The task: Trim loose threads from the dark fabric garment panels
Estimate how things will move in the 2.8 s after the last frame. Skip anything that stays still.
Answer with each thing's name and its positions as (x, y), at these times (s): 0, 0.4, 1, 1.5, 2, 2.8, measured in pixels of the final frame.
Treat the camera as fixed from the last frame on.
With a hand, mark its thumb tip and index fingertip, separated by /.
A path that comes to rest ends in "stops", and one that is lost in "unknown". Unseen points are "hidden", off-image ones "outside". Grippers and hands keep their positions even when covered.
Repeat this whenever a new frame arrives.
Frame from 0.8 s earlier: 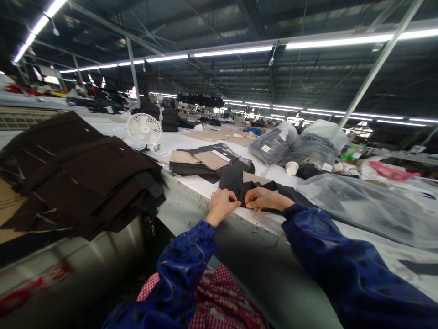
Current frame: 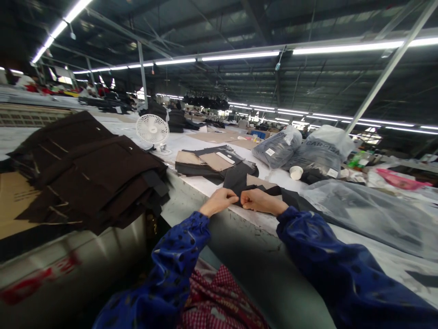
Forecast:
left hand: (236, 200)/(237, 202) (233, 204)/(232, 205) (226, 201)/(224, 202) (229, 200)/(225, 202) (224, 196)/(221, 198) (202, 202)/(204, 208)
right hand: (246, 207)/(244, 206) (243, 207)/(244, 207) (235, 205)/(244, 206) (235, 205)/(243, 206) (226, 202)/(242, 205) (222, 211)/(236, 216)

